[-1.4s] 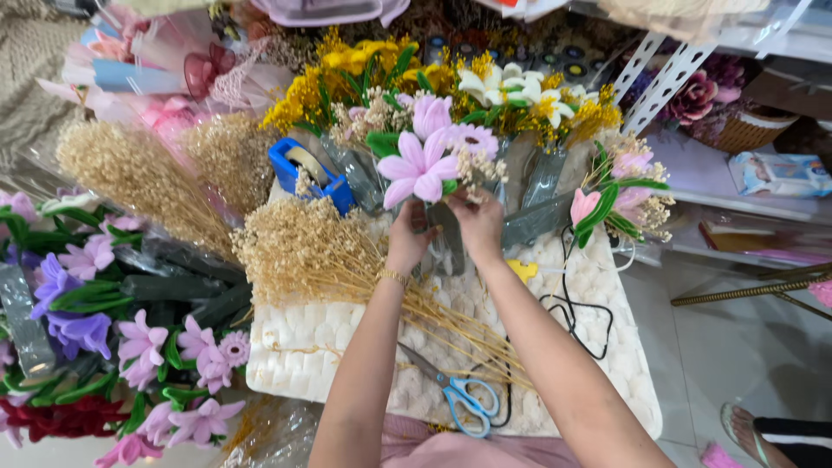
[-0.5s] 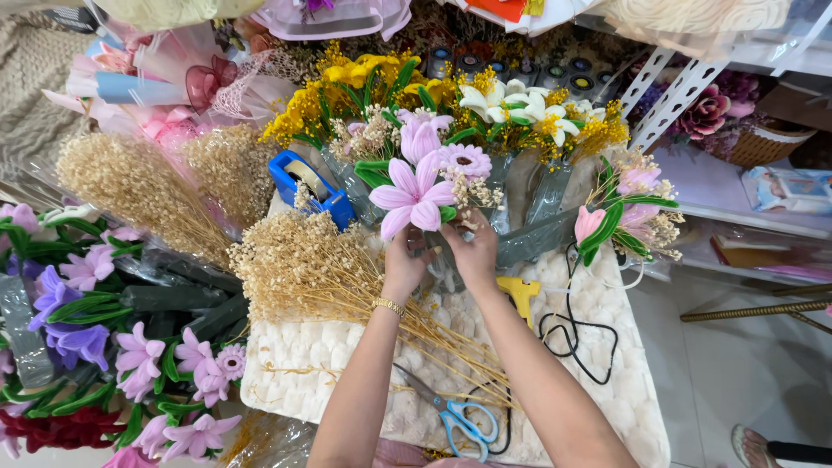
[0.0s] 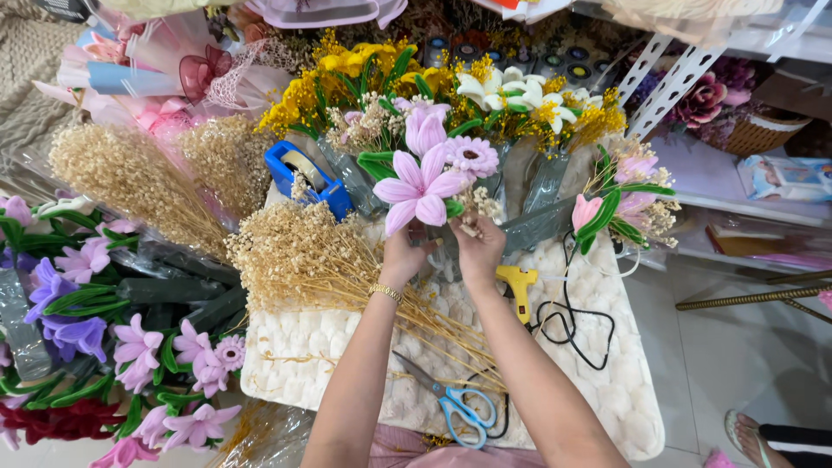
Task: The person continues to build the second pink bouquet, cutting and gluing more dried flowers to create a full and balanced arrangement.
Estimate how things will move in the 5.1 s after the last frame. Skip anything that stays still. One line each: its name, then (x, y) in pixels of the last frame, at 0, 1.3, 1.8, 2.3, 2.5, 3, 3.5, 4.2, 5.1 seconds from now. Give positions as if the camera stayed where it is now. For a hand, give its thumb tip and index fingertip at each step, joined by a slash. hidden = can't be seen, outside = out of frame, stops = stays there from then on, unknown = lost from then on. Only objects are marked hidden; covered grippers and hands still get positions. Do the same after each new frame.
pink flower bouquet on a foam block: (432, 192) (447, 171) (447, 171) (438, 157) (437, 146) stops
dried cream flower sprig: (476, 208) (475, 182) (483, 175) (459, 168) (448, 149) (438, 151) stops
dried cream flower sprig: hidden hidden hidden hidden hidden hidden hidden (358, 234) (471, 197)
left hand: (437, 243)/(422, 220) (443, 226)/(436, 195) (444, 225)/(436, 196) (432, 207)/(430, 177) (432, 210)/(423, 174) (361, 228)/(362, 205) (374, 268)/(370, 258) (375, 266)/(369, 255) (452, 253)/(457, 246)
right hand: (451, 217)/(456, 222) (469, 265)/(471, 257) (473, 268)/(474, 259) (473, 278)/(470, 270) (469, 281)/(469, 271) (426, 298)/(421, 288) (399, 318)/(389, 314) (432, 304)/(430, 297) (454, 241)/(455, 230)

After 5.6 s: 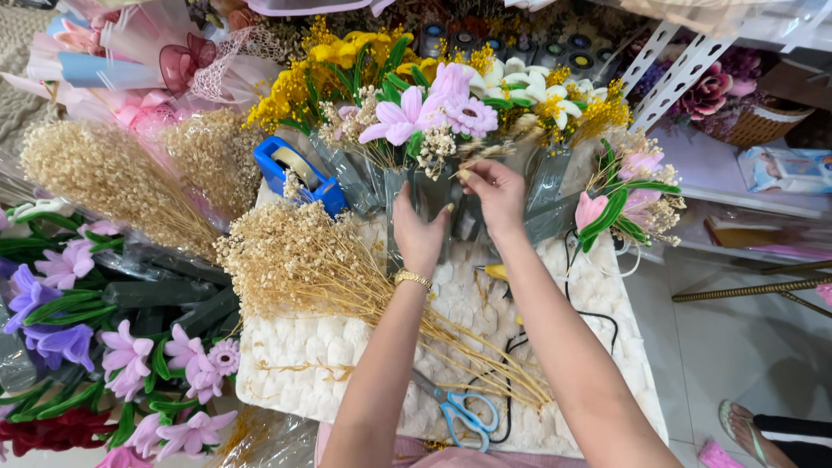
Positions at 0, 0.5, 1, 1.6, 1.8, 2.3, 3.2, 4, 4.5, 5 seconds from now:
blue-handled scissors: (445, 399) (445, 399) (445, 399) (445, 399) (445, 399) (445, 399) (451, 396) (454, 319) stops
dried cream flower sprig: (494, 146) (455, 152) (450, 155) (448, 155) (446, 157) hidden hidden hidden hidden hidden
dried cream flower sprig: hidden hidden hidden hidden hidden hidden (370, 232) (390, 213) (386, 209) (371, 202)
left hand: (448, 209)/(405, 184) (447, 209)/(415, 188) (446, 213)/(415, 192) (444, 211)/(413, 191) (445, 212)/(414, 192) (435, 215)/(400, 188) (401, 263)/(401, 260) (398, 260)/(396, 254) (398, 259)/(396, 254) (392, 252)/(390, 250)
right hand: (462, 173)/(465, 165) (449, 168)/(451, 163) (447, 172)/(449, 164) (445, 174)/(446, 168) (445, 179)/(446, 173) (459, 208)/(459, 198) (470, 414)/(484, 414) (462, 343)/(481, 339) stops

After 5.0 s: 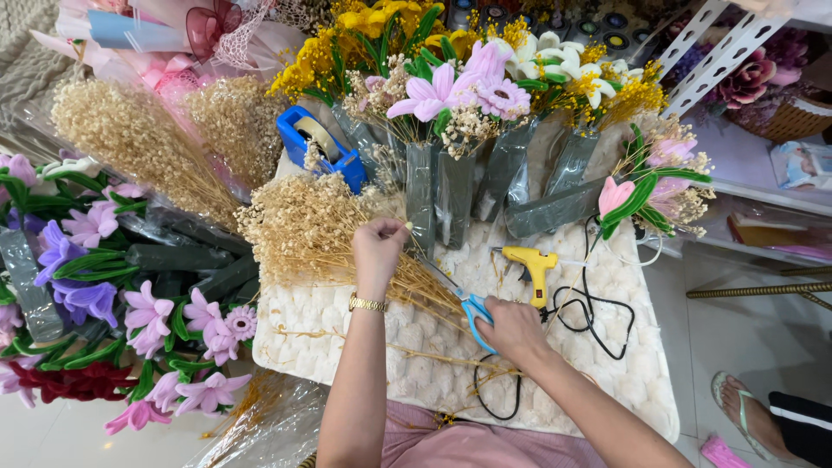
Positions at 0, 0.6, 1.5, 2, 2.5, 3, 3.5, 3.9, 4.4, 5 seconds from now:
pink flower bouquet on a foam block: (456, 127) (456, 127) (455, 138) (448, 162) (448, 171) (444, 173) (450, 143) (450, 146) (411, 156) (411, 156)
dried cream flower sprig: (391, 179) (479, 186) (551, 139) (519, 132) (516, 132) (507, 136) hidden hidden hidden hidden
left hand: (410, 231)/(408, 229) (485, 237)/(485, 228) (464, 202)/(438, 185) (457, 219)/(426, 188) (458, 224)/(431, 196) (457, 223)/(430, 199) (463, 195)/(431, 178) (472, 201)/(431, 175) (384, 227)/(379, 207) (357, 266)/(358, 251)
right hand: (475, 320)/(493, 321) (488, 245)/(491, 230) (523, 164)/(529, 158) (482, 170)/(487, 162) (475, 177)/(474, 165) (467, 180)/(465, 171) (482, 225)/(487, 213) (492, 235)/(493, 225) (445, 268)/(444, 251) (438, 271)/(427, 264)

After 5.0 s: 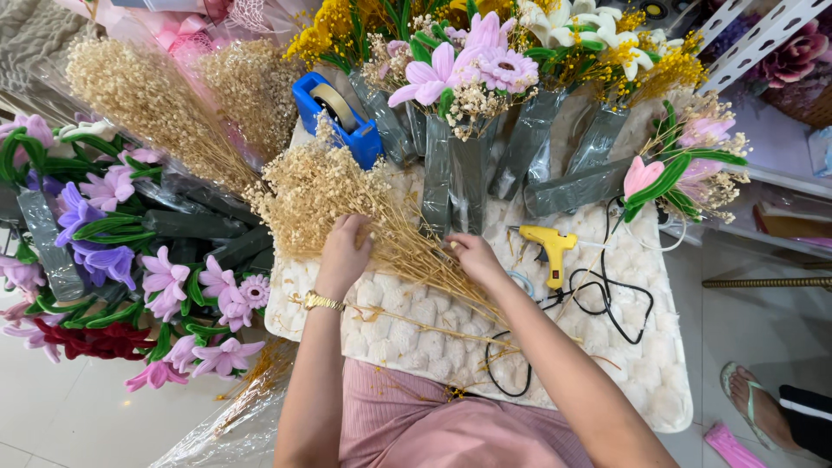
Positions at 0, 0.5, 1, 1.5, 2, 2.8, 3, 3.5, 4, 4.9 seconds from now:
pink flower bouquet on a foam block: (465, 109) (465, 109) (465, 109) (465, 109) (465, 109) (465, 109) (465, 109) (465, 109) (459, 112) (491, 141)
blue-handled scissors: (515, 281) (515, 281) (515, 281) (485, 280) (502, 260) (496, 274) stops
dried cream flower sprig: hidden hidden (391, 182) (382, 158) (377, 164) (393, 138) (408, 163) (541, 156) (565, 102) (562, 119)
left hand: (371, 240)/(373, 224) (359, 248)/(361, 231) (426, 227)/(407, 210) (421, 205)/(415, 203) (420, 209)/(412, 208) (391, 197)/(391, 188) (440, 222)/(435, 213) (469, 199)/(463, 182) (472, 169)/(436, 142) (483, 192)/(443, 164)
right hand: (452, 248)/(441, 241) (436, 239)/(432, 234) (440, 256)/(432, 238) (492, 303)/(502, 290) (513, 286)/(523, 270) (496, 244)/(493, 233) (457, 224)/(455, 204) (500, 206)/(504, 198) (517, 155)/(520, 149) (514, 166)/(515, 157)

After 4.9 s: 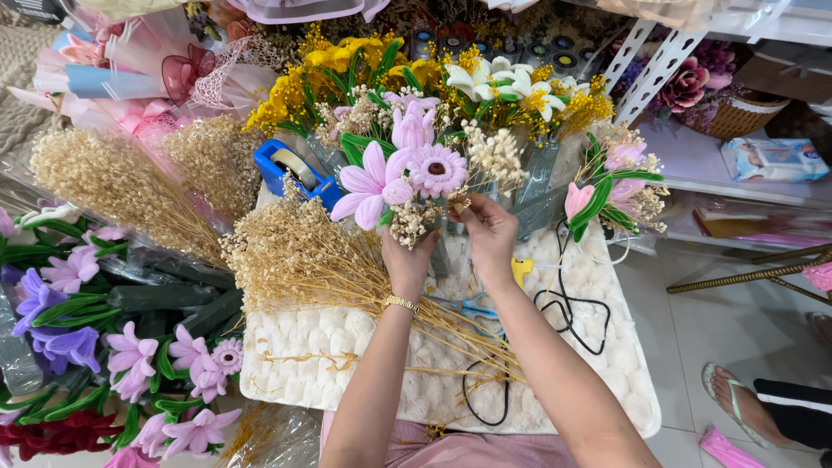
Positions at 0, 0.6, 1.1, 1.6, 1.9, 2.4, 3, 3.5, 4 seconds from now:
pink flower bouquet on a foam block: (406, 191) (408, 196) (411, 204) (417, 208) stops
dried cream flower sprig: (491, 161) (491, 173) (495, 178) (501, 172) (506, 180) stops
left hand: (437, 231)/(397, 210) (438, 238)/(399, 216) (427, 244)/(404, 223) (432, 245)/(406, 220) (436, 253)/(404, 229) (435, 255)/(400, 237) (439, 244)/(402, 229) (432, 251)/(400, 234) (431, 257)/(400, 235)
right hand: (458, 205)/(457, 197) (448, 211)/(450, 201) (451, 223)/(451, 213) (458, 223)/(458, 213) (456, 223)/(461, 210) (468, 221)/(478, 209) (469, 218)/(476, 208) (467, 218)/(475, 202) (474, 223)/(482, 198)

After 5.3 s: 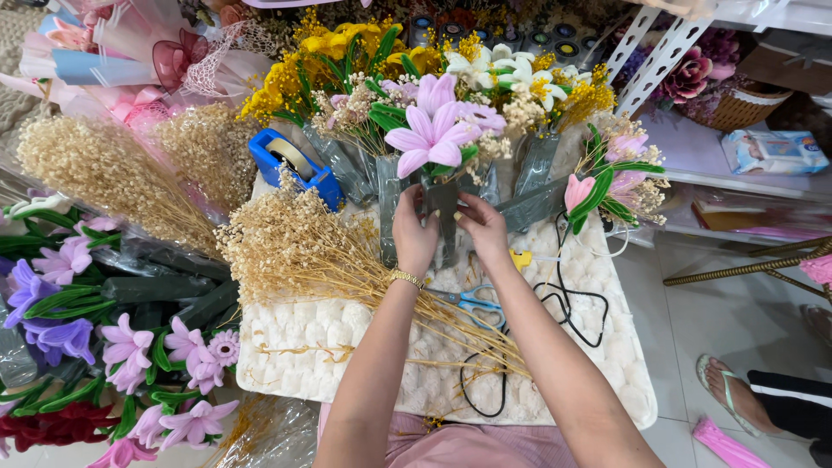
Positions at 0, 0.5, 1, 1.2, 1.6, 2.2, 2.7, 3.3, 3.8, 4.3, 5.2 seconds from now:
blue-handled scissors: (463, 299) (463, 299) (462, 300) (462, 300) (470, 291) (470, 295) (433, 303) (428, 302) (422, 308) (423, 310) (429, 310)
left hand: (435, 214)/(418, 186) (424, 211)/(410, 184) (358, 233)/(358, 214) (339, 233)/(336, 218) (336, 263)/(341, 252) (346, 232)/(338, 228) (331, 235)/(330, 225) (334, 275)/(327, 266) (335, 265)/(332, 259) (329, 256)/(318, 246) (364, 241)/(368, 231)
right hand: (453, 216)/(460, 193) (475, 253)/(468, 243) (481, 314)/(480, 301) (481, 318)/(480, 298) (495, 302)/(490, 288) (470, 321)/(475, 305) (448, 325)/(448, 311) (439, 326)/(448, 312) (437, 330)/(448, 312) (440, 329)/(451, 314) (441, 330)/(456, 322)

